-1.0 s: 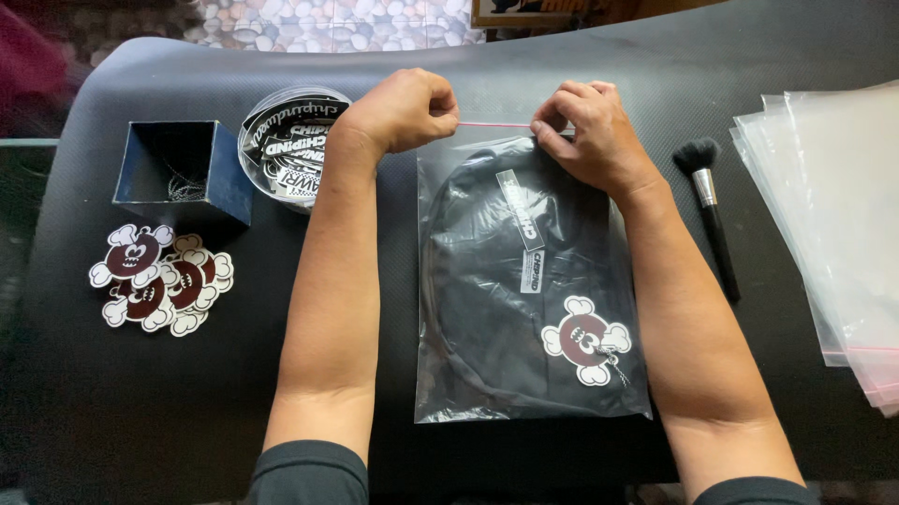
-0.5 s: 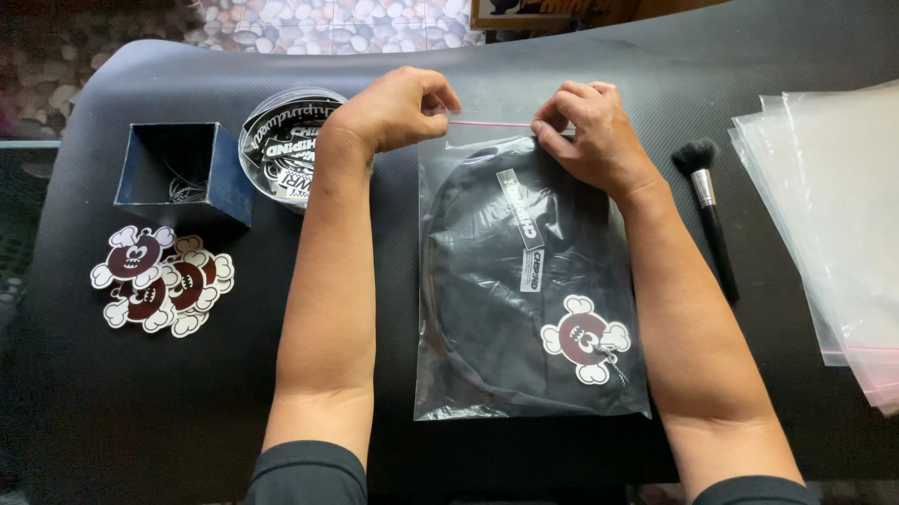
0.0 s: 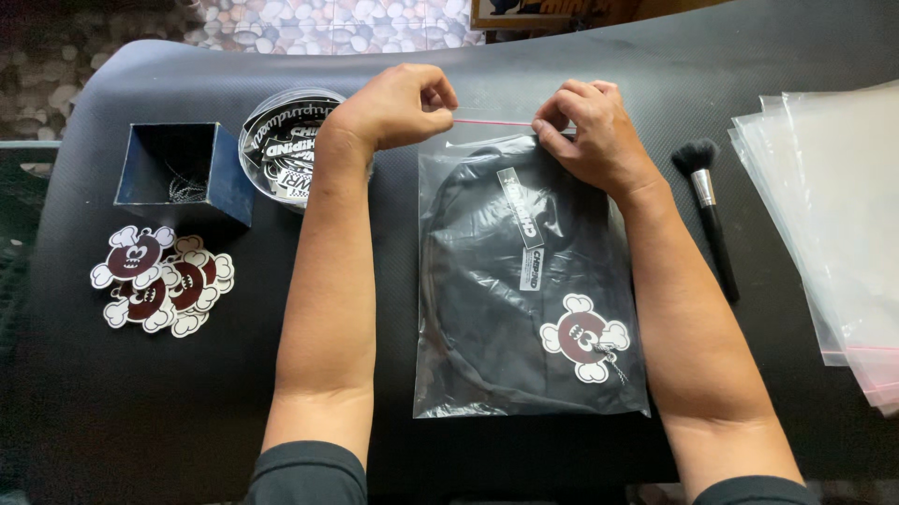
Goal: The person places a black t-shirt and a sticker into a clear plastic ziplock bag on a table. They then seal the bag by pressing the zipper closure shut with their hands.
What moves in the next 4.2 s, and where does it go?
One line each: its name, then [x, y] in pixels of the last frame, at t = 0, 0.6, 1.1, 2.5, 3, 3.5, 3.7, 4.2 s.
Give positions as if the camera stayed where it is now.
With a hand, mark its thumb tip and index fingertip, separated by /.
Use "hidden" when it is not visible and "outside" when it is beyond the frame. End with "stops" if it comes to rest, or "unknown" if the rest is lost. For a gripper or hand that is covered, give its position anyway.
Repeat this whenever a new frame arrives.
left hand: [440, 116]/[450, 115] [424, 115]/[445, 119] [430, 116]/[443, 125] [472, 116]/[468, 117] [477, 121]/[474, 111] [496, 121]/[493, 121] [496, 120]/[491, 124] [494, 128]/[484, 115]

